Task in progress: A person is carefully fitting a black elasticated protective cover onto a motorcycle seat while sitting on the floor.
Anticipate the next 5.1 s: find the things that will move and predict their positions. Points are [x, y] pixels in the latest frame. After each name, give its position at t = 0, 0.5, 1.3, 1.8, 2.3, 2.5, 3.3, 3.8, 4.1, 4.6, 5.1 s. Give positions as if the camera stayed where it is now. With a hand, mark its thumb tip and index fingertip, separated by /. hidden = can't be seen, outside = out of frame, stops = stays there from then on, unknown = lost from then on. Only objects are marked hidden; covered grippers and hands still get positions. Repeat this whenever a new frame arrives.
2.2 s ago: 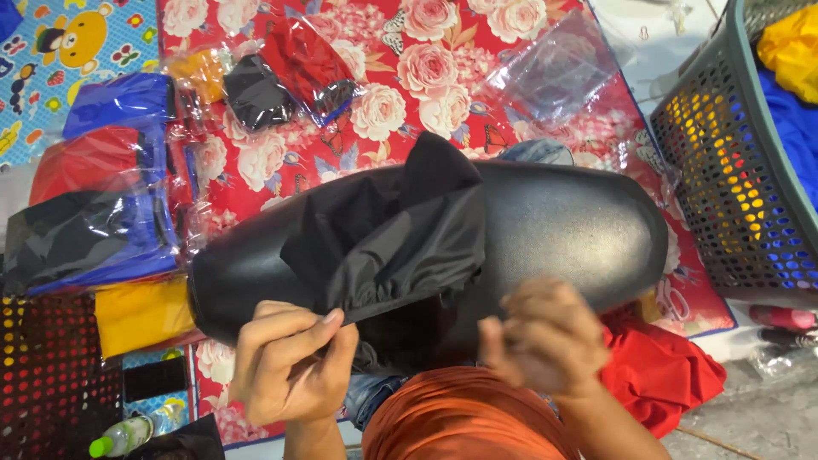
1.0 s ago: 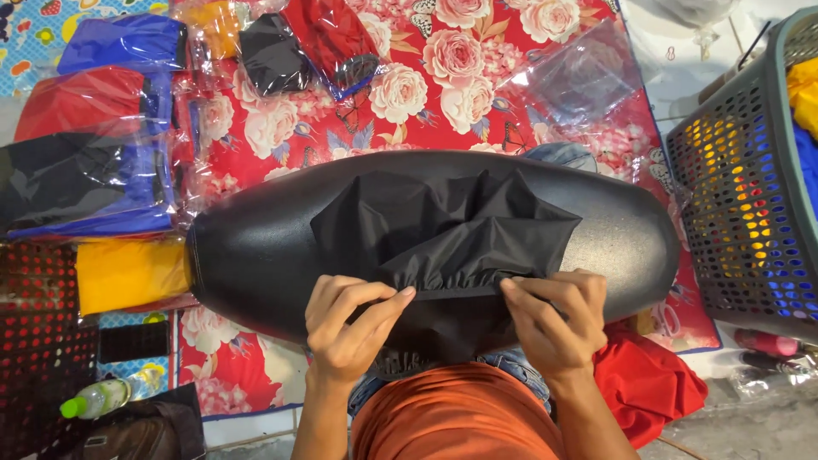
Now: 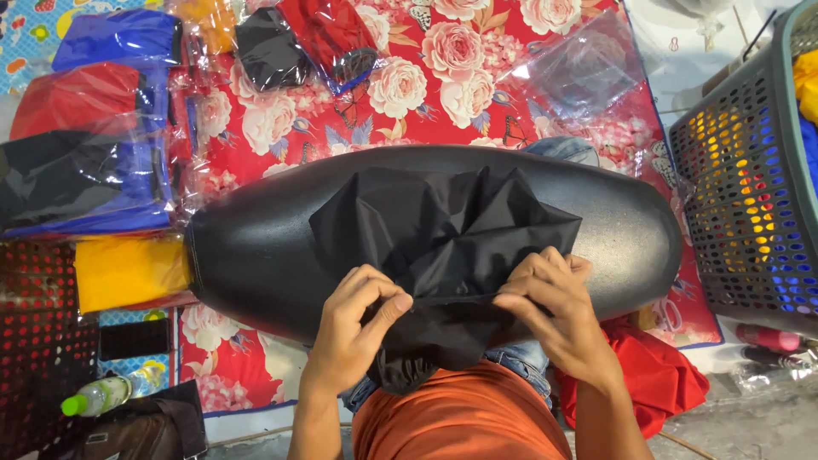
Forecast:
black elasticated seat cover: [444, 256] [433, 261] [455, 248] [440, 243] [422, 263] [422, 262] [445, 250] [439, 250] [436, 255] [440, 248] [458, 248]
left hand: [407, 299]/[403, 306] [383, 278]/[388, 305] [409, 296]/[415, 258] [432, 270]/[441, 275] [357, 270]/[364, 268] [366, 264]/[374, 261] [395, 246]/[407, 238] [390, 239]/[401, 235] [385, 240]/[394, 235] [395, 246]/[402, 240] [409, 264]/[423, 265]
right hand: [495, 305]/[497, 306] [520, 265]/[518, 300] [525, 288]/[529, 307] [512, 285]/[514, 275] [492, 330]/[507, 314] [517, 315]/[540, 313] [479, 331]/[492, 311] [507, 318]/[509, 337] [464, 344]/[477, 344] [473, 288]/[482, 270] [546, 275]/[559, 272]

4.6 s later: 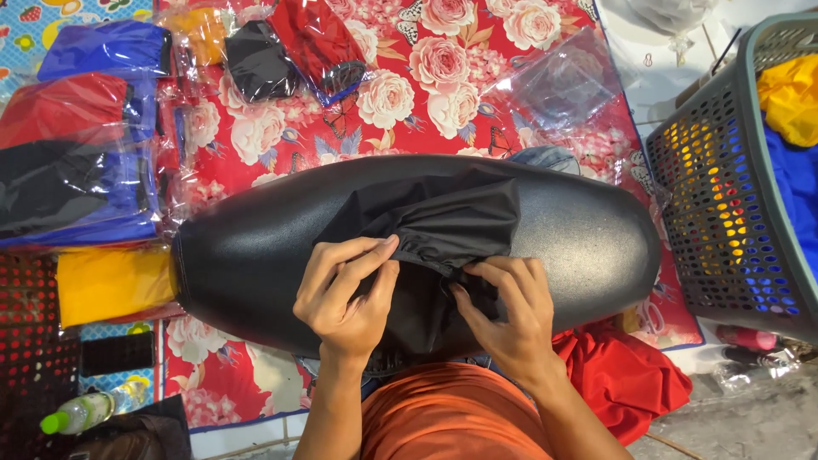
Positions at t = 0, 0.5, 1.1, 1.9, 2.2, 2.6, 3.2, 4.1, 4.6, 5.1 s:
black elasticated seat cover: [428, 249] [446, 249] [428, 252] [431, 247] [439, 251] [431, 261] [434, 250] [425, 270] [418, 267] [431, 258]
left hand: [384, 248]/[391, 242] [398, 266]/[412, 266] [406, 304]/[410, 301] [441, 314]/[444, 313] [396, 273]/[406, 273] [342, 276]/[344, 276] [457, 323]/[443, 326] [378, 245]/[373, 280] [393, 302]/[383, 283] [345, 287]/[355, 304]
right hand: [462, 289]/[470, 271] [532, 274]/[544, 271] [524, 279]/[535, 272] [511, 282]/[521, 275] [520, 281]/[534, 273] [545, 274]/[551, 286] [474, 305]/[505, 290] [492, 297]/[486, 322] [463, 332]/[467, 314] [500, 313]/[487, 301]

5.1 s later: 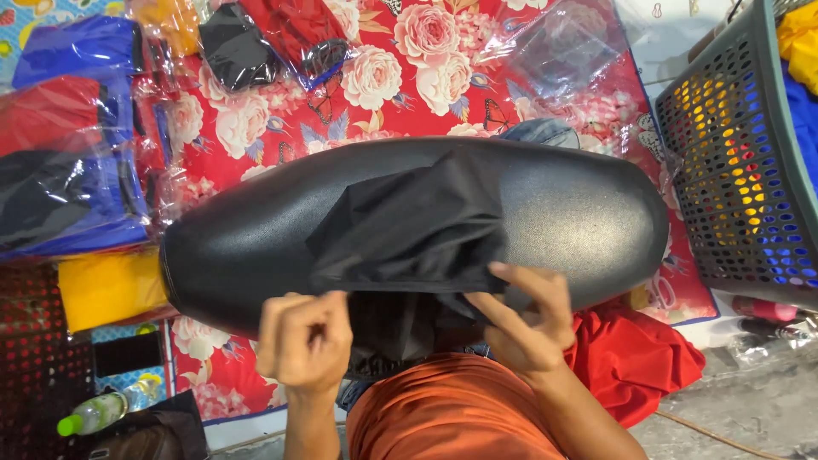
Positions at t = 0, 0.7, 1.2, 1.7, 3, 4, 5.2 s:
black elasticated seat cover: [412, 249] [384, 246] [408, 253] [402, 255] [398, 262] [391, 272] [402, 259]
left hand: [321, 286]/[331, 304] [380, 293]/[379, 299] [353, 306]/[354, 324] [389, 292]/[378, 296] [326, 311]/[337, 321] [342, 293]/[349, 300] [426, 326]/[381, 347]
right hand: [489, 301]/[473, 290] [445, 287]/[442, 289] [524, 278]/[529, 310] [501, 273]/[517, 297] [561, 260]/[563, 281] [502, 266]/[502, 280] [497, 288]/[511, 315]

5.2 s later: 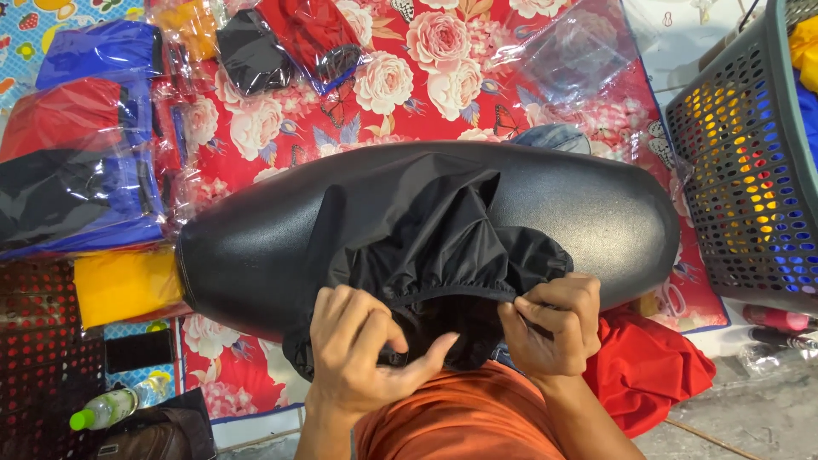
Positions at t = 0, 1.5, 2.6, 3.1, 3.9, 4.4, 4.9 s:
black elasticated seat cover: [419, 258] [400, 267] [400, 267] [412, 264] [399, 261] [399, 274] [376, 274]
left hand: [443, 324]/[399, 343] [353, 300]/[354, 314] [390, 295]/[390, 293] [357, 289]/[372, 302] [449, 283]/[456, 294] [362, 289]/[364, 292] [382, 300]/[378, 298]
right hand: [512, 289]/[526, 315] [580, 273]/[591, 293] [512, 280]/[508, 281] [524, 272]/[532, 281] [501, 285]/[510, 294] [554, 263]/[563, 287] [520, 275]/[531, 278]

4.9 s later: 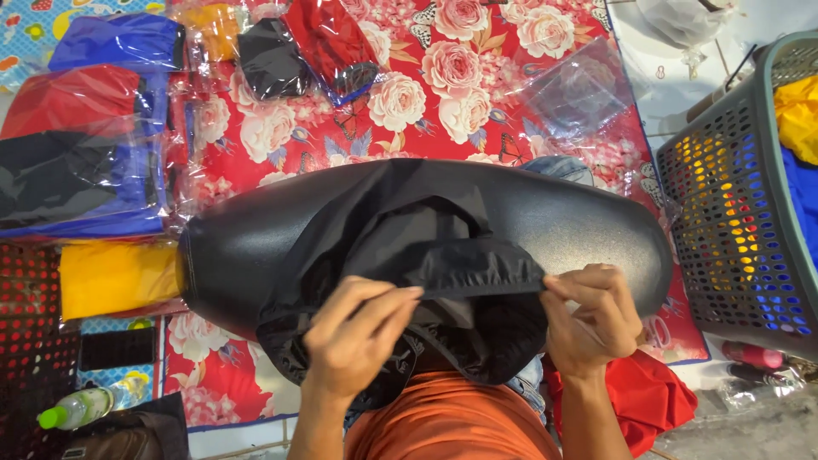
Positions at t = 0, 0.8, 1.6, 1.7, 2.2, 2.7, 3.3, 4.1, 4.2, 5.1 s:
black elasticated seat cover: [403, 271] [440, 272] [376, 277] [378, 272] [391, 261] [403, 263] [366, 276] [408, 271] [408, 269] [367, 266]
left hand: [410, 296]/[409, 292] [402, 283]/[403, 297] [379, 304]/[379, 316] [392, 312]/[390, 323] [471, 290]/[478, 292] [397, 291]/[400, 297] [361, 306]/[357, 312] [376, 280]/[383, 305] [377, 282]/[382, 304] [407, 329]/[386, 303]
right hand: [538, 283]/[552, 286] [555, 305]/[557, 324] [501, 288]/[515, 311] [505, 286]/[513, 307] [494, 305]/[513, 315] [540, 283]/[543, 294] [522, 278]/[530, 289] [544, 277]/[543, 307] [543, 278]/[541, 304] [503, 301]/[511, 329]

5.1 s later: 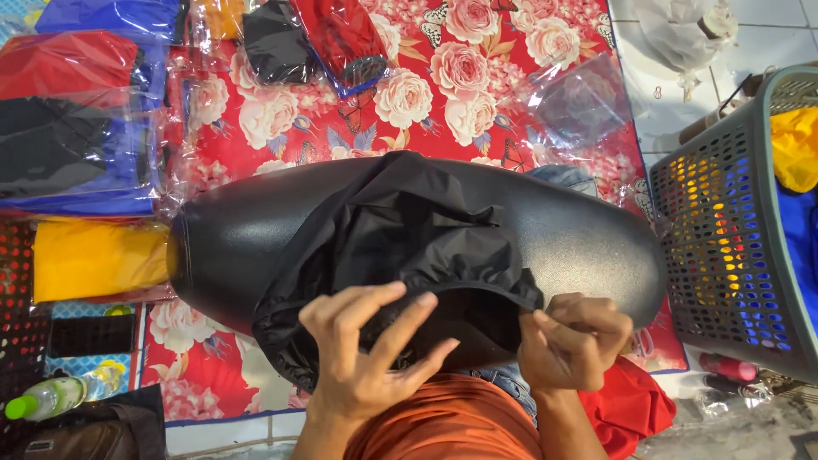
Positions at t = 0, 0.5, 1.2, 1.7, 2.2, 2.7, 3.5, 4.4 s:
black elasticated seat cover: [396, 258] [423, 253] [411, 261] [377, 265] [410, 264] [402, 264] [400, 258] [466, 266]
left hand: [444, 323]/[432, 296] [480, 282]/[495, 287] [379, 278]/[395, 287] [418, 294]/[419, 291] [407, 281]/[408, 284] [438, 298]/[437, 290] [438, 309]/[422, 332] [428, 309]/[431, 324]
right hand: [534, 300]/[545, 328] [542, 297]/[551, 314] [557, 279]/[564, 291] [495, 296]/[493, 301] [544, 278]/[538, 298] [509, 299]/[503, 297] [545, 295]/[563, 326] [575, 301]/[589, 332]

